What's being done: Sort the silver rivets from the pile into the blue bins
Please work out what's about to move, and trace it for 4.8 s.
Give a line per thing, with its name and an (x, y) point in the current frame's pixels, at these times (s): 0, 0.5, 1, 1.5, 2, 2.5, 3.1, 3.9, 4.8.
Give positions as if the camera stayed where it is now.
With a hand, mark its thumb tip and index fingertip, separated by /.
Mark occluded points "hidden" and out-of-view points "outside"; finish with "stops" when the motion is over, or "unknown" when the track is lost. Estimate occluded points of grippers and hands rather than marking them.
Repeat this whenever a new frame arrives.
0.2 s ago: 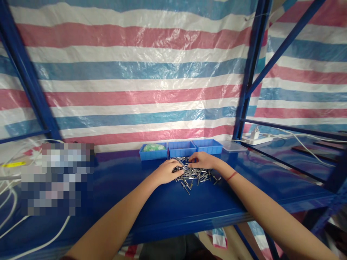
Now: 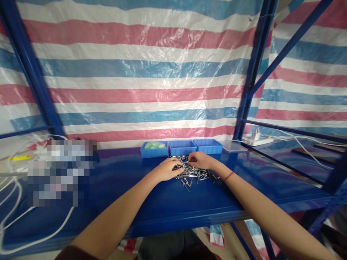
silver rivet: hidden (180, 158) (182, 155) (180, 153) (206, 142) hidden hidden hidden hidden
silver rivet: hidden hidden hidden hidden hidden hidden (182, 163) (180, 156) hidden
left hand: (184, 170)/(185, 166) (180, 159)/(181, 159) (180, 155)/(183, 158) (179, 155)/(180, 154) (182, 164)/(184, 163) (183, 171)/(184, 165) (183, 168)/(185, 166) (179, 154)/(180, 155) (192, 179)/(190, 173)
right hand: (190, 164)/(189, 164) (181, 161)/(181, 161) (182, 154)/(181, 152) (181, 154)/(180, 155) (205, 141)/(205, 144) (185, 169)/(183, 167) (184, 164)/(182, 164) (181, 159)/(180, 161) (205, 140)/(208, 136)

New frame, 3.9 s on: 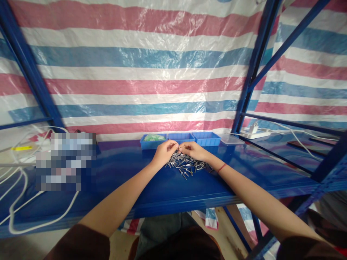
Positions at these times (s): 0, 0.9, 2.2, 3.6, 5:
silver rivet: hidden hidden hidden (198, 178) (179, 147)
left hand: (178, 145)/(178, 146) (190, 168)/(188, 163) (176, 146)/(178, 149) (196, 178)/(198, 178) (178, 145)/(178, 145)
right hand: (179, 150)/(178, 152) (203, 133)/(206, 129) (181, 144)/(180, 143) unknown

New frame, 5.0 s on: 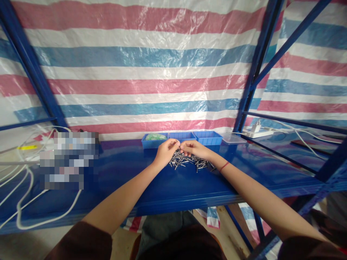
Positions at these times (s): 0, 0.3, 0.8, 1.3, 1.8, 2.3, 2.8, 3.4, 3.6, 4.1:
silver rivet: hidden hidden hidden hidden hidden (178, 149) (180, 147) (179, 142) (183, 139) hidden
left hand: (179, 144)/(179, 144) (179, 144)/(179, 144) (179, 145)/(179, 145) (186, 155)/(186, 152) (182, 158)/(182, 161) (179, 145)/(181, 147) (179, 145)/(180, 144) (176, 143)/(178, 143) (178, 145)/(179, 142) (179, 156)/(167, 160)
right hand: (180, 148)/(181, 152) (180, 148)/(181, 152) (182, 145)/(183, 144) (205, 132)/(207, 131) (191, 141)/(189, 139) (178, 152)/(179, 156) (179, 150)/(179, 153) (181, 143)/(181, 144) (185, 138)/(186, 141) (195, 136)/(195, 132)

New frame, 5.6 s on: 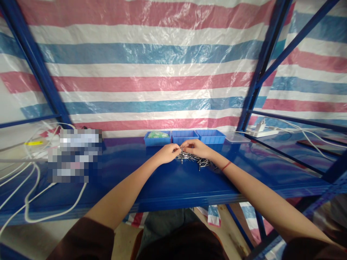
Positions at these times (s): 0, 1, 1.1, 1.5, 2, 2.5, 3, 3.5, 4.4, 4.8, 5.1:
silver rivet: (181, 148) (181, 145) (181, 145) (208, 131) hidden hidden hidden hidden hidden hidden hidden
silver rivet: hidden hidden hidden hidden (182, 155) (182, 148) (181, 144) (182, 144) hidden hidden hidden
left hand: (181, 150)/(180, 154) (180, 147)/(178, 147) (180, 146)/(178, 146) (184, 151)/(184, 150) (181, 158)/(183, 157) (179, 153)/(182, 150) (180, 146)/(179, 145) (183, 147)/(183, 148) (184, 158)/(185, 156) (184, 157)/(183, 157) (183, 156)/(182, 157)
right hand: (183, 150)/(181, 150) (185, 146)/(182, 147) (185, 146)/(183, 147) (205, 130)/(205, 135) (194, 137)/(195, 144) (189, 150)/(187, 151) (182, 146)/(182, 145) (183, 144)/(182, 144) unknown

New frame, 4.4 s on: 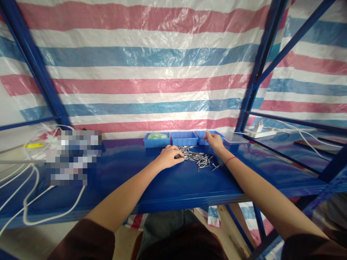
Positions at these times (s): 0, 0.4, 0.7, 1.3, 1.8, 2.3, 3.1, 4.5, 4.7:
silver rivet: hidden hidden (182, 156) (183, 145) (181, 142) (187, 136) hidden hidden hidden
left hand: (184, 159)/(184, 157) (183, 158)/(182, 158) (182, 157)/(181, 159) (181, 145)/(182, 145) (179, 142)/(180, 141) (180, 144)/(180, 140) (182, 158)/(182, 160) (181, 145)/(179, 145) (182, 145)/(179, 143)

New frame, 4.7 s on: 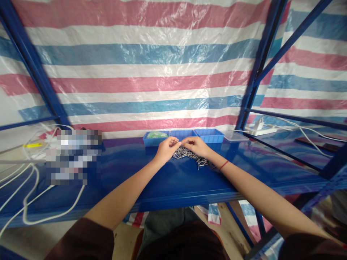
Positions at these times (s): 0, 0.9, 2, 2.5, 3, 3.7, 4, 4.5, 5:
silver rivet: hidden hidden (180, 142) (184, 138) (195, 135) hidden hidden hidden hidden
silver rivet: hidden hidden hidden hidden hidden (177, 143) (181, 143) (180, 142) (184, 139)
left hand: (181, 144)/(179, 142) (181, 152)/(179, 154) (179, 142)/(180, 142) (179, 142)/(179, 139) (179, 144)/(179, 141) (175, 142)/(179, 141) (179, 143)/(179, 141) (178, 141)/(178, 140) (178, 144)/(178, 143)
right hand: (182, 144)/(181, 146) (186, 149)/(186, 152) (181, 144)/(180, 145) (185, 138)/(187, 144) (196, 138)/(195, 138) (182, 146)/(182, 149) (182, 143)/(182, 146) (181, 144)/(181, 145) (184, 138)/(187, 143)

